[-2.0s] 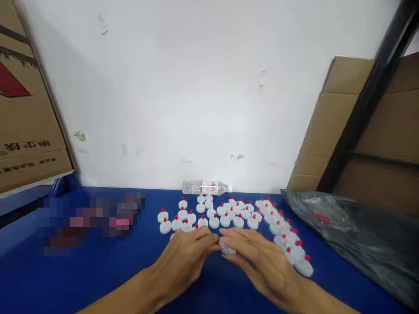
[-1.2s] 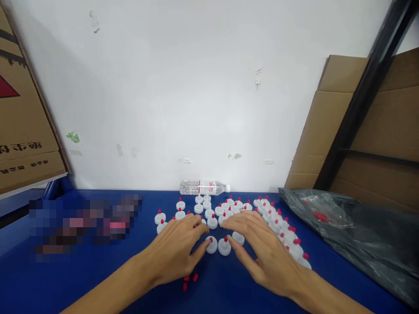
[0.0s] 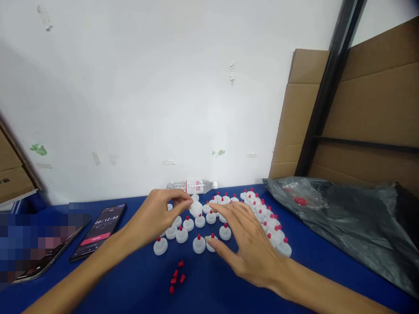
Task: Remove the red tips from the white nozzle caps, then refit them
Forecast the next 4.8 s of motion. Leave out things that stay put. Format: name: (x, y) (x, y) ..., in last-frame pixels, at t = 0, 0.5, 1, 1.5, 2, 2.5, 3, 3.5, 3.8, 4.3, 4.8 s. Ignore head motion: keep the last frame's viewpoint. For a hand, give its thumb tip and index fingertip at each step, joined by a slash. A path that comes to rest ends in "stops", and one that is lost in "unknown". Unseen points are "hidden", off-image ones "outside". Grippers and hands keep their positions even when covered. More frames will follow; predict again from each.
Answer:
white nozzle cap: (196, 208) (208, 231) (207, 237) (208, 236) (208, 239) (207, 245) (191, 224) (180, 210) stops
white nozzle cap: (186, 201) (186, 201) (186, 201) (186, 201) (186, 201) (186, 201) (186, 201) (188, 198) (207, 213) (212, 226) (211, 231)
small red tip: (181, 263) (181, 263) (179, 263) (192, 233) (194, 237) (197, 240) hidden hidden hidden (179, 205) (179, 205)
small red tip: (183, 278) (183, 278) (183, 278) (183, 278) (183, 278) (183, 278) (183, 278) (183, 278) (183, 278) (183, 278) (192, 257)
left hand: (192, 199)/(193, 205) (195, 232)/(198, 228) (182, 259)/(185, 263) (192, 232)/(202, 232) (198, 236)/(204, 233) (201, 241)/(196, 262) (180, 200)/(178, 204) (191, 192)/(188, 186) (200, 202)/(199, 209) (191, 261)/(190, 258) (186, 262)/(191, 262)
right hand: (212, 240)/(210, 209) (210, 241)/(206, 228) (209, 246)/(205, 233) (211, 245)/(204, 225) (212, 250)/(201, 229) (213, 253)/(201, 236) (218, 241)/(208, 236) (219, 241)/(212, 243) (218, 236)/(215, 215) (213, 236)/(210, 220) (214, 239)/(208, 221)

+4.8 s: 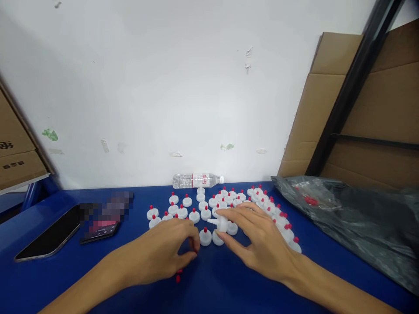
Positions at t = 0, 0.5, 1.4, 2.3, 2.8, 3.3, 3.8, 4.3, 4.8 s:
white nozzle cap: (221, 224) (219, 231) (222, 241) (188, 243) stops
white nozzle cap: (203, 205) (203, 205) (203, 205) (203, 205) (203, 205) (220, 223) (220, 233) (220, 237) (220, 238)
small red tip: (199, 248) (209, 229) hidden hidden (190, 236) stops
small red tip: (182, 264) (182, 264) (182, 264) (182, 264) (182, 264) (182, 264) (182, 264) (187, 265) (195, 249)
left hand: (192, 252)/(198, 253) (207, 231)/(216, 229) (209, 238)/(208, 259) (190, 230)/(176, 243) (202, 200)/(204, 200) (217, 214)/(221, 219) (183, 256)/(181, 264) (184, 262)/(191, 268) (190, 266)/(195, 268)
right hand: (223, 232)/(217, 214) (222, 241)/(212, 220) (225, 254)/(213, 229) (224, 243)/(210, 231) (228, 239)/(215, 233) (219, 231)/(220, 201) (217, 241)/(212, 225) (215, 245)/(211, 230) (217, 246)/(211, 232)

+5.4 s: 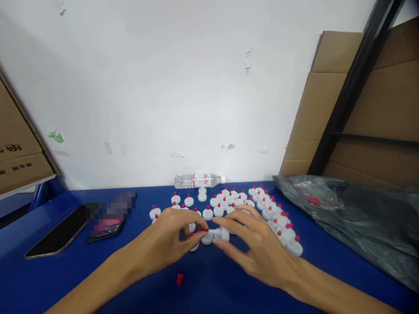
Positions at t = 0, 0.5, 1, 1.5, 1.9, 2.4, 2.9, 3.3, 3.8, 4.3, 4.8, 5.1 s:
white nozzle cap: (222, 233) (222, 236) (203, 235) (178, 246) stops
white nozzle cap: (202, 197) (202, 197) (202, 197) (202, 197) (202, 197) (202, 197) (217, 187) (220, 182) (230, 225) (224, 234) (222, 240) (223, 240)
small red tip: (205, 229) (212, 232) (193, 222) (183, 232) (177, 239) stops
small red tip: (180, 277) (180, 277) (180, 277) (180, 277) (180, 277) (180, 277) (180, 277) (180, 277) (180, 279) (181, 280) (186, 262) (191, 263)
left hand: (202, 233)/(208, 234) (208, 231)/(209, 242) (197, 221)/(192, 234) (180, 228)/(174, 237) (200, 193)/(202, 191) (201, 188)/(201, 192) (218, 192)/(219, 184) (217, 189)/(220, 179) (206, 227)/(229, 220) (178, 280)/(187, 281) (180, 262)/(193, 250) (183, 263)/(193, 266)
right hand: (218, 242)/(212, 223) (219, 248)/(211, 220) (219, 255)/(213, 214) (226, 242)/(213, 234) (227, 241)/(214, 240) (229, 226)/(217, 221) (231, 226)/(220, 224) (237, 210)/(229, 195) (222, 228)/(214, 220) (217, 240)/(213, 232) (216, 246)/(211, 234) (217, 248)/(211, 237)

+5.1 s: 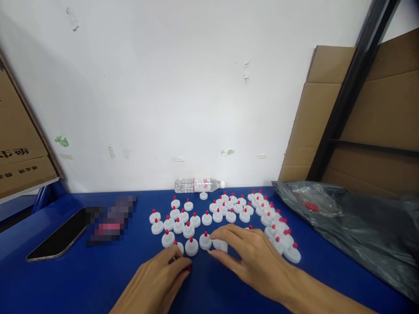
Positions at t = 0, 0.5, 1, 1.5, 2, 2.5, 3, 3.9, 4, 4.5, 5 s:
white nozzle cap: (220, 245) (227, 228) (226, 234) (220, 242) (231, 212) (248, 235) stops
white nozzle cap: (204, 195) (204, 195) (204, 195) (204, 195) (204, 195) (204, 195) (206, 205) (216, 240) (217, 241) (219, 240) (221, 243)
small red tip: (189, 268) (206, 216) (211, 231) (210, 236) (223, 215) (249, 228) stops
left hand: (181, 268)/(191, 272) (204, 215)/(207, 219) (207, 233)/(214, 234) (206, 235)/(216, 242) (202, 218)/(211, 218) (210, 187)/(209, 180) unknown
right hand: (215, 253)/(209, 241) (222, 236)/(219, 223) (219, 245)/(216, 229) (214, 255)/(217, 235) (232, 215)/(221, 209) (237, 213)/(242, 212) (237, 216)/(237, 217) (206, 255)/(202, 238) (207, 257)/(204, 237) (210, 253)/(212, 219) (216, 251)/(212, 223)

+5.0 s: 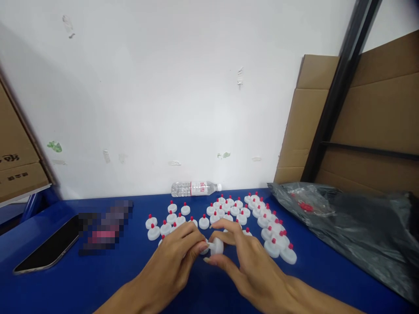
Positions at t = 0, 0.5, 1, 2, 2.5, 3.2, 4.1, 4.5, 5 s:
white nozzle cap: (217, 247) (226, 216) (245, 221) hidden hidden hidden hidden hidden hidden
small red tip: (206, 243) (217, 216) (246, 214) hidden hidden hidden hidden hidden hidden
left hand: (202, 241)/(203, 257) (188, 228)/(196, 219) (171, 208)/(173, 202) (179, 206)/(181, 196) (176, 204)/(178, 197) (157, 213)/(164, 209) (159, 212)/(168, 208) stops
right hand: (213, 255)/(209, 227) (226, 222)/(216, 215) (246, 218)/(246, 217) (252, 184)/(241, 188) (262, 180)/(247, 183) (251, 188)/(249, 186) unknown

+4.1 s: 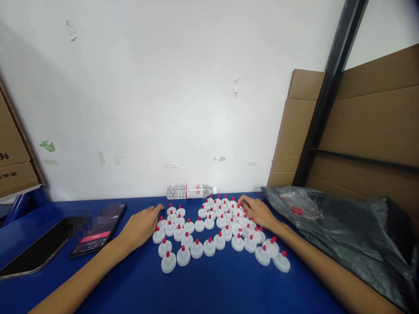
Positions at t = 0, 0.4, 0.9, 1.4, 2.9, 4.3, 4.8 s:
white nozzle cap: (183, 256) (183, 256) (183, 256) (183, 256) (183, 256) (176, 241) (201, 268)
left hand: (155, 215)/(163, 211) (155, 216)/(163, 211) (156, 216)/(164, 212) (156, 216)/(163, 212) (151, 215)/(159, 212) (165, 211)/(147, 229) (194, 253)/(189, 268)

